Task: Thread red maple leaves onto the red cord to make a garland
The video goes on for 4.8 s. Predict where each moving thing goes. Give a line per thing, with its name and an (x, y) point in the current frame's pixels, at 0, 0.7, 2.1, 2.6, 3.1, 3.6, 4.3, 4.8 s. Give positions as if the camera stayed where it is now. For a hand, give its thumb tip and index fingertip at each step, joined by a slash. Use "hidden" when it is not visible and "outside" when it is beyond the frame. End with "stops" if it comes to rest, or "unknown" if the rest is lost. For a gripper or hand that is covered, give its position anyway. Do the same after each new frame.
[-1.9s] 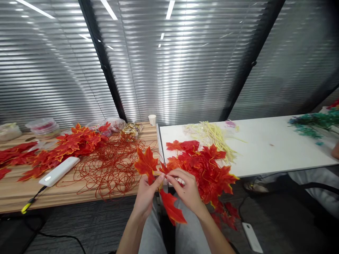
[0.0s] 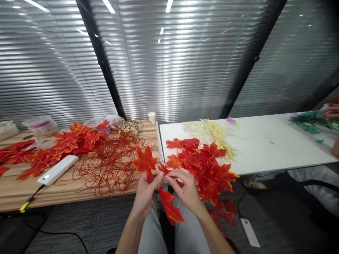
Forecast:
thin red cord: (165, 176) (165, 175) (165, 174) (167, 176) (169, 176) (168, 186) (164, 186) (167, 184)
left hand: (163, 175)/(162, 172) (163, 175)/(163, 173) (164, 174)/(164, 173) (167, 174)/(166, 174) (168, 174)/(166, 176) (166, 184)/(165, 186) unknown
right hand: (169, 177)/(165, 180) (169, 178)/(166, 179) (168, 177)/(165, 179) (171, 176)/(168, 180) (171, 176)/(169, 180) (172, 185)/(170, 191) (167, 187)/(164, 189) (170, 185)/(167, 189)

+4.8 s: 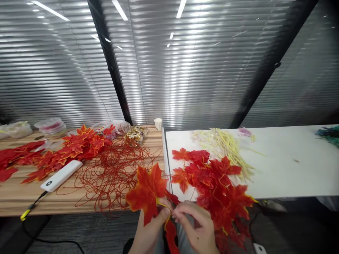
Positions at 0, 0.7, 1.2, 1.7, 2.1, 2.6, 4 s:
red maple leaf sprig: (153, 196) (156, 219) (167, 228) (155, 228) (154, 227) (165, 208) (163, 192)
thin red cord: (174, 212) (178, 235) (185, 242) (175, 245) (175, 240) (179, 223) (178, 199)
left hand: (169, 207)/(171, 215) (172, 230)/(173, 236) (183, 243)/(183, 246) (172, 238)/(172, 240) (170, 239)/(173, 240) (176, 221)/(177, 221) (176, 201)/(180, 201)
right hand: (178, 213)/(174, 219) (181, 231)/(177, 242) (189, 240)/(186, 247) (179, 246)/(176, 250) (181, 241)/(176, 247) (183, 225)/(180, 230) (181, 202)/(178, 202)

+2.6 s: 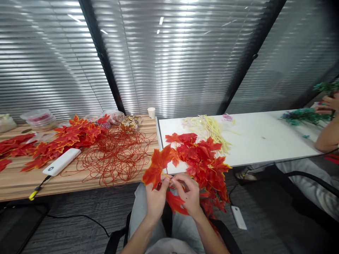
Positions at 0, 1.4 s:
red maple leaf sprig: (160, 171) (158, 161)
thin red cord: (172, 179) (170, 165)
left hand: (169, 178)/(170, 179) (169, 165)/(172, 166)
right hand: (175, 180)/(172, 183) (173, 166)/(171, 166)

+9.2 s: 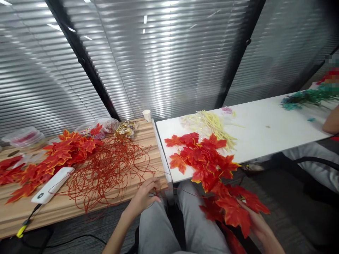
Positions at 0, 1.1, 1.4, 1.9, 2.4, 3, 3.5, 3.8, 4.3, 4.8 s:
red maple leaf sprig: (233, 206) (221, 215) hidden hidden hidden hidden hidden hidden hidden hidden
thin red cord: (158, 189) (162, 193) (165, 196) (164, 200) (163, 198) (164, 198) (162, 198) (163, 197) (166, 194) (162, 191)
left hand: (161, 200)/(159, 193) (160, 200)/(162, 203) (163, 198)/(165, 202) (160, 196)/(164, 197) (160, 204)/(163, 198) (161, 199)/(161, 197) (159, 196)/(158, 199) (159, 198)/(160, 200) (158, 201)/(160, 201) (144, 195)/(148, 200)
right hand: (237, 202)/(236, 200) (220, 207)/(219, 207) (177, 206)/(169, 197) (173, 203)/(167, 204) (173, 201)/(166, 200) (172, 201)/(165, 200) (172, 199)/(164, 199) (175, 197)/(167, 196) (181, 192)/(173, 190) (186, 188)/(180, 186)

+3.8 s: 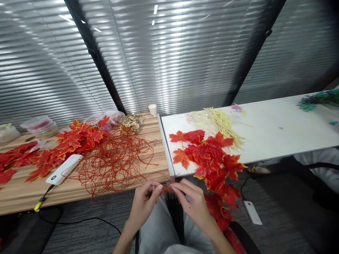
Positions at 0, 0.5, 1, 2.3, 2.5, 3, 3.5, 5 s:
thin red cord: (166, 188) (168, 185) (165, 182) (168, 187) (174, 188) (174, 186) (173, 188) (172, 193)
left hand: (161, 188)/(162, 190) (160, 191)/(162, 191) (147, 184)/(150, 189) (151, 205)/(152, 187) (156, 222)/(153, 180) (171, 195)/(175, 191) (172, 195)/(173, 193) (170, 194)/(174, 195)
right hand: (177, 189)/(169, 187) (183, 185)/(175, 182) (189, 181)/(182, 178) (191, 187)/(186, 183) (187, 190)/(182, 186) (183, 193)/(176, 184) (180, 199)/(172, 185) (179, 199)/(170, 188)

